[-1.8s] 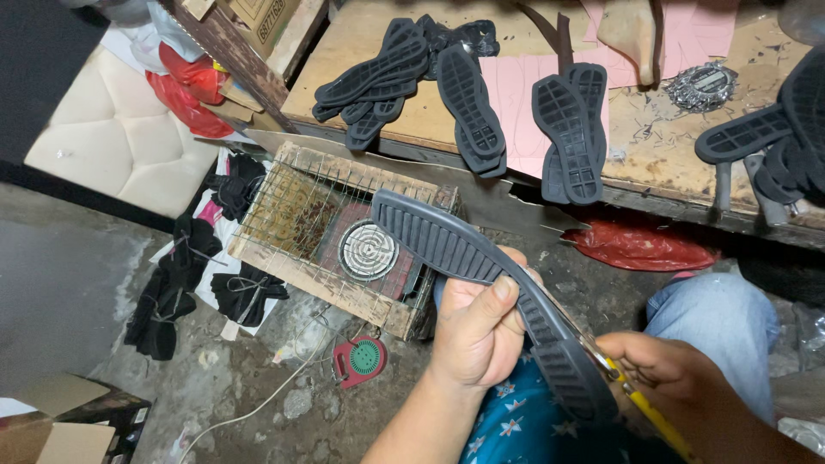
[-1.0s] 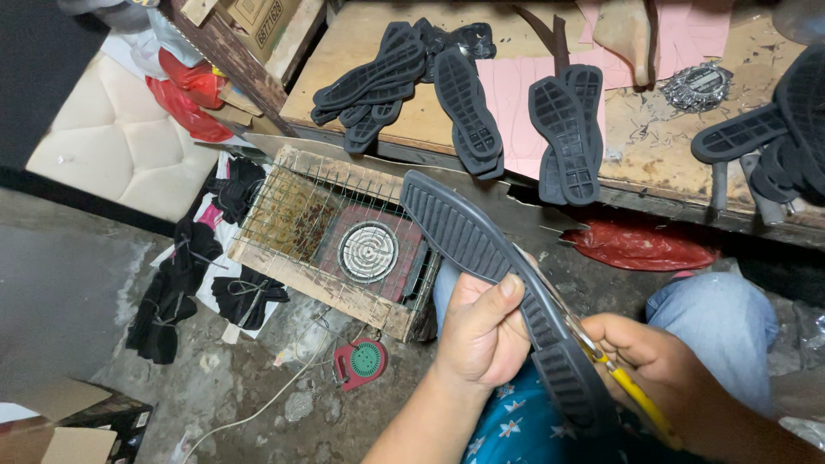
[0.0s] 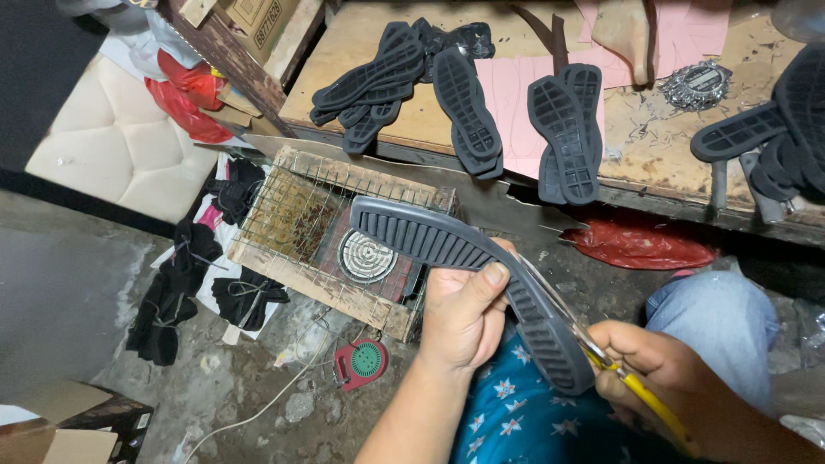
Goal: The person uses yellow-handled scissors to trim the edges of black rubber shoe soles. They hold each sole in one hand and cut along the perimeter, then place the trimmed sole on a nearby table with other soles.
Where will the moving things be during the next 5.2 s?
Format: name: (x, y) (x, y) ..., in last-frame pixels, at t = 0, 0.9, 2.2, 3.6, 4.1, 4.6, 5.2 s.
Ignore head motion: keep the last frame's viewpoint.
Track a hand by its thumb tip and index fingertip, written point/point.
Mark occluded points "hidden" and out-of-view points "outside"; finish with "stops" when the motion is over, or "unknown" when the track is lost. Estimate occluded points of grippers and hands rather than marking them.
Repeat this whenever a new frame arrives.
black rubber shoe sole: (500, 268) (502, 250) (531, 296) (545, 310) (548, 310) (555, 317) (555, 317)
yellow-handled scissors: (603, 357) (624, 323) (609, 327) (603, 335) (607, 336) (612, 332) (611, 329)
left hand: (500, 269)/(503, 252) (500, 248)/(502, 232) (495, 244)/(513, 224) (523, 269)/(537, 242) (525, 275)/(535, 247) (538, 286)/(556, 254) (540, 289)/(553, 252)
right hand: (595, 383)/(577, 356) (594, 368)/(603, 325) (608, 368)/(581, 307) (603, 373)/(574, 327) (610, 379)/(587, 335) (617, 357)/(576, 324) (619, 359)/(588, 328)

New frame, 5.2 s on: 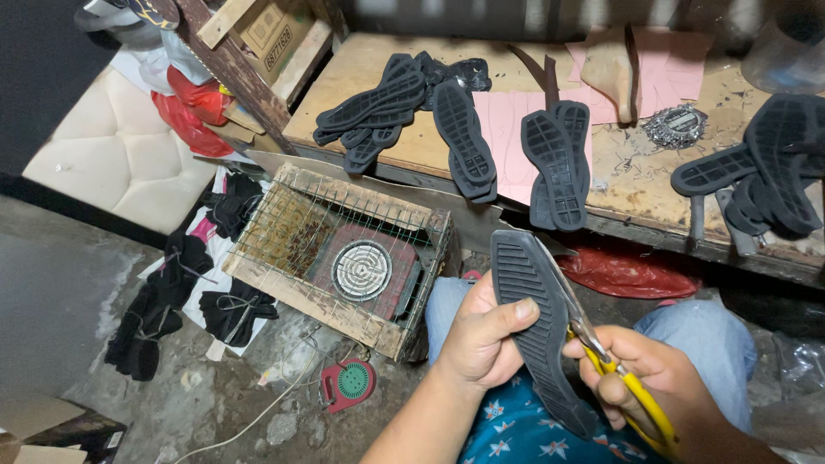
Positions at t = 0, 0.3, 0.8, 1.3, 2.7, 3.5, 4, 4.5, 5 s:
black rubber shoe sole: (544, 335) (543, 333) (549, 314) (559, 306) (494, 290) (485, 310) (544, 284) (448, 230) (449, 234)
yellow-handled scissors: (597, 351) (598, 350) (637, 292) (625, 288) (600, 304) (595, 333) (652, 242) (571, 362) (568, 362)
left hand: (530, 306)/(542, 273) (528, 307)/(539, 272) (557, 331)/(555, 306) (576, 351)/(535, 246) (442, 256)/(474, 204) (398, 239)/(454, 229) (529, 289)/(541, 226) (446, 232)/(434, 193) (446, 236)/(444, 206)
right hand: (604, 380)/(576, 350) (605, 379)/(578, 350) (592, 338)/(604, 289) (593, 336)/(592, 291) (588, 330)/(580, 303) (578, 359)/(587, 316) (618, 271)/(631, 235) (572, 393)/(539, 351) (567, 389)/(547, 355)

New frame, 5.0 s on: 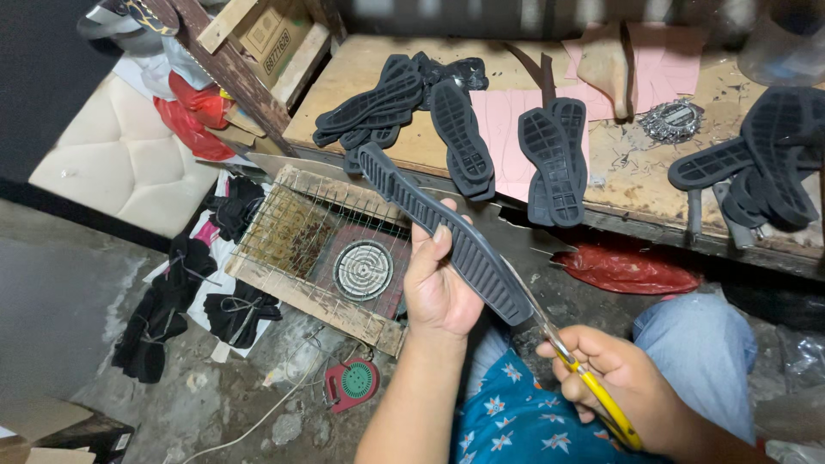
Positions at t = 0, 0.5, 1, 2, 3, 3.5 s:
black rubber shoe sole: (446, 232) (447, 233) (446, 239) (457, 250) (481, 279) (505, 290)
left hand: (443, 234)/(440, 204) (442, 238)/(438, 207) (437, 241)/(437, 208) (462, 266)/(459, 237) (460, 261)/(470, 234) (503, 274)/(498, 235)

